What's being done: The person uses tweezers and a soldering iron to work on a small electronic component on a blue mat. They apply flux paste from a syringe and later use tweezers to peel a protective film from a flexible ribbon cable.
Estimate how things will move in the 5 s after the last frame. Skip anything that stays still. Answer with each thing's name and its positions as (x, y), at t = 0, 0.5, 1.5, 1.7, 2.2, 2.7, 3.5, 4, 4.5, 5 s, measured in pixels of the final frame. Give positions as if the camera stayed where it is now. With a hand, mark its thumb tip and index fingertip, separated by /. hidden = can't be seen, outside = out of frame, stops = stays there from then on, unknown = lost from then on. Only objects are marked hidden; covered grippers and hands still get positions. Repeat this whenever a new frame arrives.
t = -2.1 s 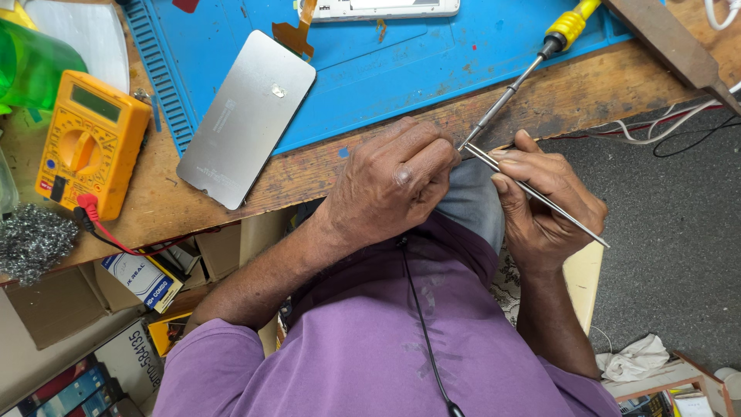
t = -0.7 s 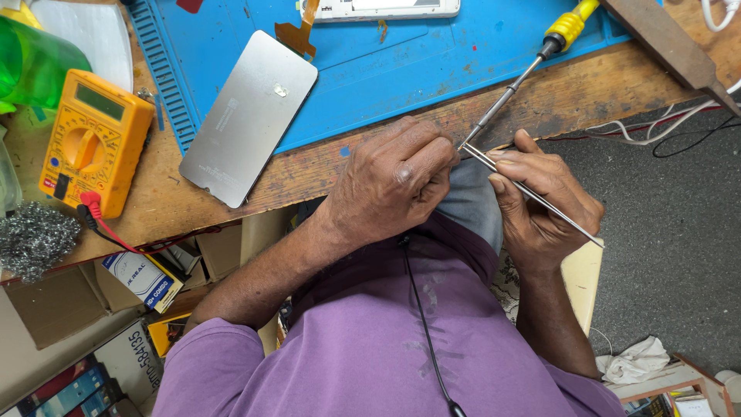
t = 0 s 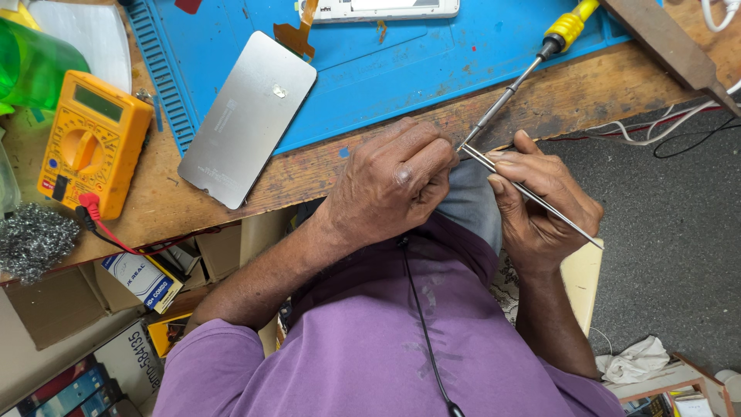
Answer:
right hand: (489, 173)/(502, 162) (495, 172)/(507, 162) (486, 169)/(499, 156) (485, 169)/(498, 157) (485, 171)/(499, 156) (487, 170)/(499, 158) (483, 164)/(494, 154) stops

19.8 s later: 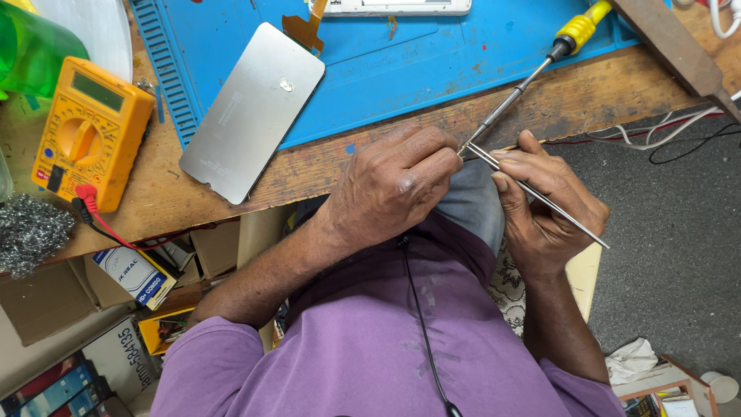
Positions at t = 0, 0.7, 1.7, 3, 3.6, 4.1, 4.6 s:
metal tweezers: (537, 195) (536, 195) (542, 199) (544, 199) (527, 83) outside outside
left hand: (453, 174)/(451, 166) (452, 175)/(453, 164) (455, 172)/(453, 166) (457, 175)/(459, 167) (458, 188)/(461, 181) (458, 194)/(454, 196) (470, 188)/(470, 185)
right hand: (495, 170)/(507, 158) (493, 170)/(507, 159) (501, 174)/(513, 163) (498, 176)/(512, 164) (573, 63)/outside outside outside

